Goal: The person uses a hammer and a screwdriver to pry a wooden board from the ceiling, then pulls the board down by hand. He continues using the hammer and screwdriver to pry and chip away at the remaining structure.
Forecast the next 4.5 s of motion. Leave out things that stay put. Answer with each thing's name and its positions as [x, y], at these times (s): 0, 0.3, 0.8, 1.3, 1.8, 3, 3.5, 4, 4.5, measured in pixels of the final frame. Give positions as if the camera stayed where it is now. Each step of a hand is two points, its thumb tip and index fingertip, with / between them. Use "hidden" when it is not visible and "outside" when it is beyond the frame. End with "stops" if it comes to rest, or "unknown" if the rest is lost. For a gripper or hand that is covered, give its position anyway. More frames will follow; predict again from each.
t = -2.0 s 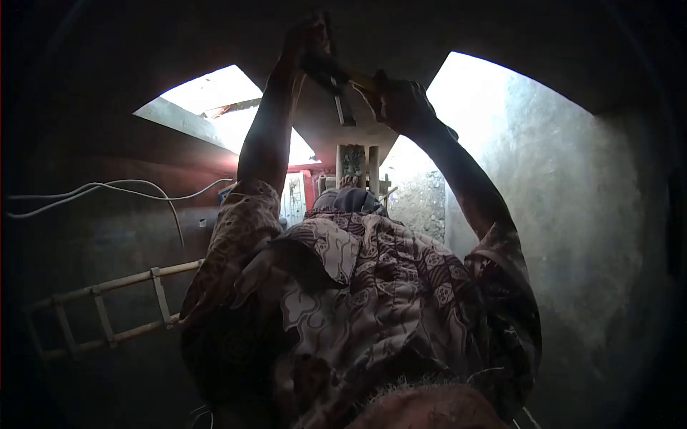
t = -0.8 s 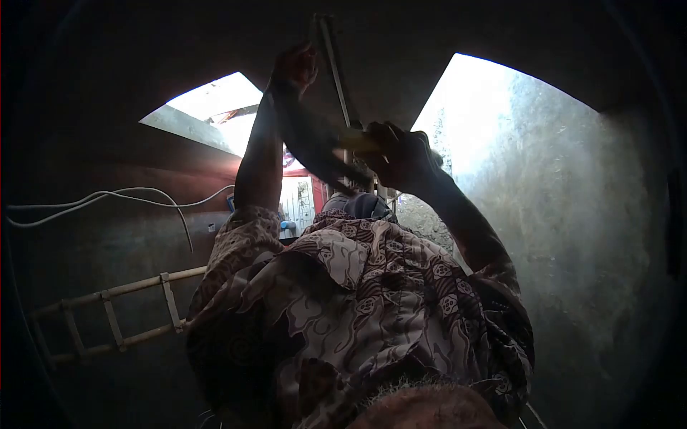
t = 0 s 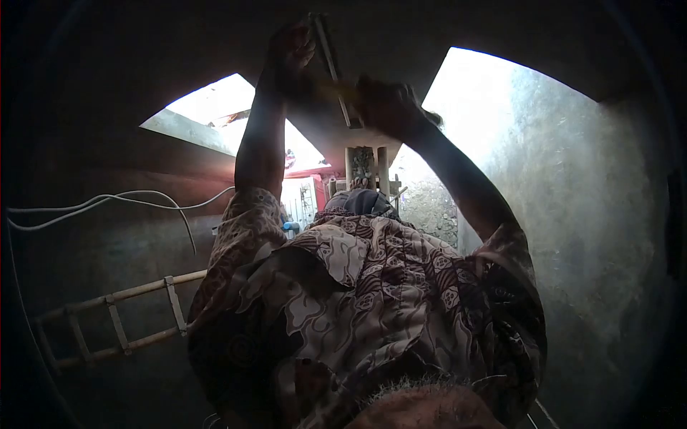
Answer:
claw hammer with yellow and black handle: [338, 91] [310, 157] [346, 78] [335, 101] [423, 141] [419, 120] [430, 96] [425, 66] [444, 73]
screwdriver with orange-red handle: [303, 38] [304, 32] [302, 32] [302, 35] [289, 38] [371, 140] [366, 101] [352, 51] [353, 30]
left hand: [302, 27]/[307, 29] [306, 29]/[304, 28] [306, 26]/[302, 29] [301, 30]/[309, 27] [305, 27]/[288, 25] [399, 151]/[398, 113] [356, 104]/[351, 107] [351, 39]/[362, 53] [344, 14]/[355, 26]
right hand: [354, 104]/[358, 85] [335, 134]/[343, 118] [358, 93]/[368, 80] [350, 108]/[364, 97] [419, 156]/[426, 160] [390, 146]/[404, 143] [396, 108]/[402, 120] [398, 84]/[407, 82] [428, 84]/[434, 90]

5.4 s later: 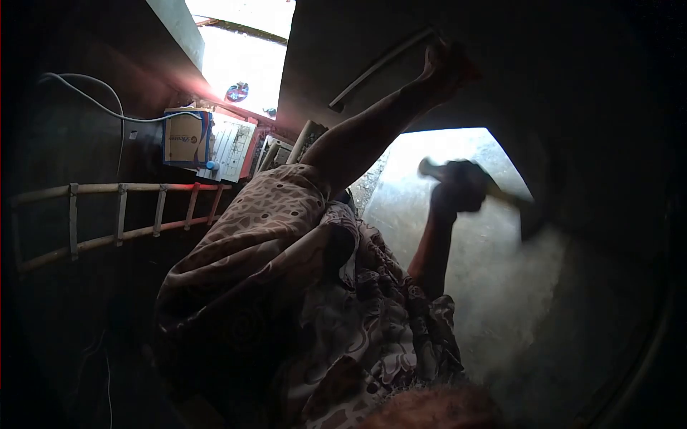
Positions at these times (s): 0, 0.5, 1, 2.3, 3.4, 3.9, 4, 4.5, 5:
claw hammer with yellow and black handle: [494, 191] [470, 185] [464, 197] [413, 153] [411, 173] [405, 134] [387, 165] [409, 159] [419, 183]
screwdriver with orange-red handle: [459, 62] [434, 84] [438, 59] [414, 71] [419, 60] [420, 58] [417, 53] [390, 52] [415, 65]
left hand: [463, 41]/[466, 57] [445, 69]/[447, 87] [455, 45]/[459, 42] [424, 59]/[421, 69] [428, 47]/[428, 55] [431, 45]/[431, 52] [425, 44]/[427, 49] [390, 55]/[400, 50] [425, 59]/[421, 65]
right hand: [464, 164]/[466, 165] [451, 186]/[448, 193] [439, 186]/[446, 177] [412, 167]/[420, 168] [412, 161]/[423, 162] [407, 157]/[417, 156] [412, 167]/[423, 168] [405, 166]/[416, 165] [406, 179]/[428, 173]

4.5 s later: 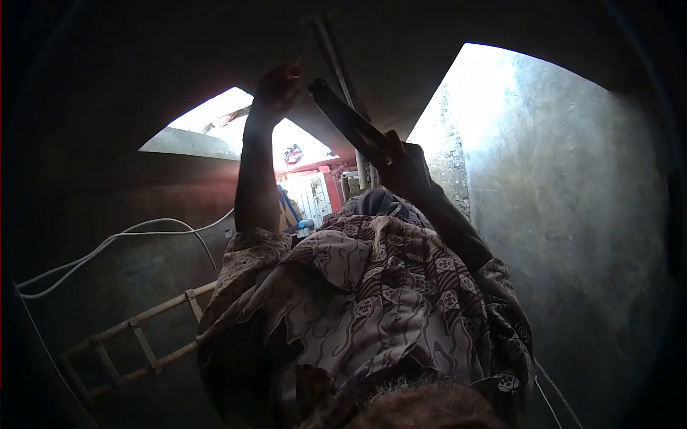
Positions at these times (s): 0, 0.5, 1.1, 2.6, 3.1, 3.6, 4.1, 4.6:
claw hammer with yellow and black handle: [370, 139] [395, 154] [362, 126] [362, 193] [339, 179] [344, 108] [319, 144] [396, 124]
screwdriver with orange-red handle: [293, 73] [321, 60] [316, 56] [295, 58] [289, 57] [297, 54] [298, 49] [283, 41]
left hand: [294, 75]/[299, 63] [321, 49]/[326, 54] [317, 43]/[325, 48] [298, 49]/[307, 49] [279, 52]/[289, 45] [300, 46]/[306, 40] [297, 39]/[300, 39] [269, 20]/[277, 28]
right hand: [372, 149]/[381, 140] [381, 159]/[393, 139] [366, 133]/[376, 127] [371, 172]/[380, 164] [356, 153]/[363, 145] [363, 124]/[371, 114] [340, 135]/[357, 125] [389, 141]/[397, 124]

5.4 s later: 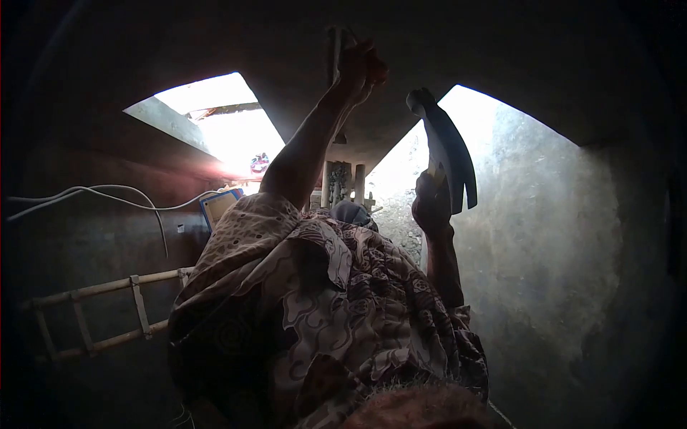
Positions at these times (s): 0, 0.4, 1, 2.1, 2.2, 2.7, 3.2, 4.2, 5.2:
claw hammer with yellow and black handle: [438, 172] [459, 218] [458, 130] [419, 94] [454, 116] [429, 155] [439, 194] [394, 112] [510, 213]
screwdriver with orange-red handle: [370, 59] [365, 54] [368, 45] [388, 40] [360, 44] [368, 70] [362, 61] [350, 56] [370, 40]
left hand: [369, 32]/[373, 48] [352, 28]/[358, 46] [363, 22]/[363, 38] [366, 33]/[376, 34] [341, 27]/[348, 41] [370, 53]/[377, 64] [364, 42]/[364, 54] [347, 38]/[357, 45] [364, 24]/[373, 35]
right hand: [420, 176]/[425, 169] [415, 168]/[420, 155] [414, 142]/[414, 138] [404, 117]/[405, 122] [415, 128]/[415, 136] [410, 160]/[409, 167] [410, 175]/[407, 182] [393, 135]/[389, 127] [462, 151]/[441, 150]

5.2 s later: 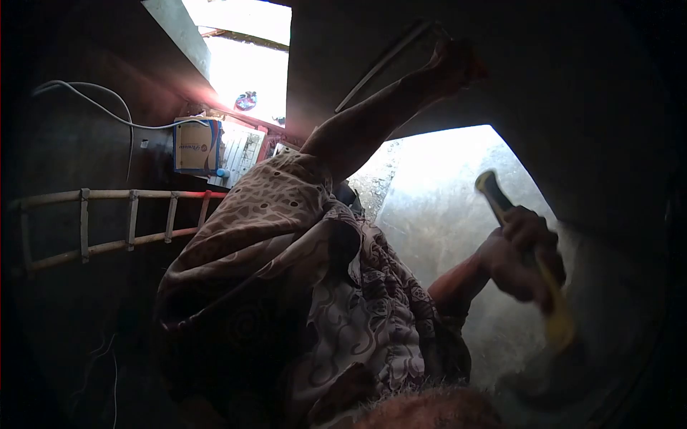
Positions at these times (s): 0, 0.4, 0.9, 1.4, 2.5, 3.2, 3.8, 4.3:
claw hammer with yellow and black handle: [550, 295] [554, 269] [505, 177] [500, 137] [431, 164] [415, 182] [448, 121] [417, 149]
screwdriver with orange-red handle: [467, 60] [467, 61] [468, 64] [470, 56] [422, 57] [431, 39] [438, 34] [425, 42]
left hand: [470, 43]/[474, 59] [476, 48]/[475, 64] [476, 47]/[483, 63] [474, 40]/[485, 56] [442, 45]/[441, 46] [451, 31]/[451, 34] [454, 23]/[456, 26] [445, 32]/[439, 38]
right hand: [540, 238]/[520, 222] [528, 226]/[512, 204] [468, 160]/[467, 169] [480, 142]/[472, 155] [429, 171]/[440, 166] [436, 163]/[448, 165] [445, 144]/[460, 146] [424, 163]/[435, 155]

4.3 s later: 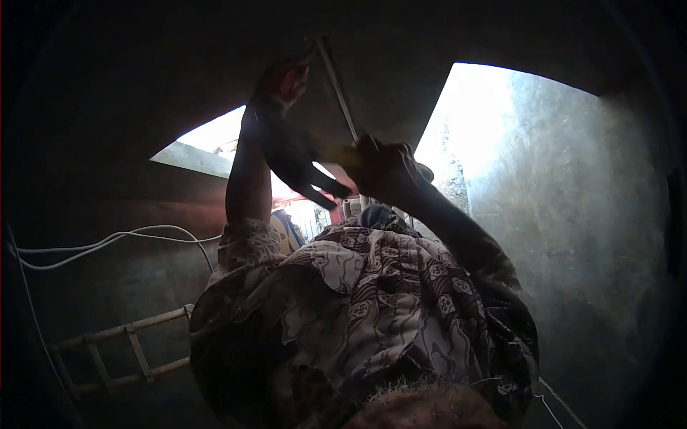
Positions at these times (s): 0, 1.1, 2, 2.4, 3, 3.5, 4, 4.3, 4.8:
claw hammer with yellow and black handle: [333, 153] [314, 143] [300, 180] [306, 165] [437, 163] [475, 260] [468, 209] [446, 141] [413, 121]
screwdriver with orange-red handle: [292, 73] [296, 61] [293, 57] [291, 60] [287, 62] [260, 31] [358, 126] [378, 156] [364, 154]
left hand: [295, 53]/[297, 61] [299, 63]/[304, 50] [299, 48]/[296, 51] [295, 51]/[293, 55] [305, 65]/[280, 57] [260, 21]/[252, 21] [374, 130]/[363, 108] [397, 161]/[397, 117] [385, 160]/[385, 108]
right hand: [352, 158]/[352, 144] [344, 155]/[347, 143] [322, 150]/[326, 140] [329, 138]/[339, 131] [430, 176]/[437, 180] [468, 259]/[462, 273] [453, 212]/[456, 227] [411, 160]/[428, 160] [385, 148]/[394, 139]

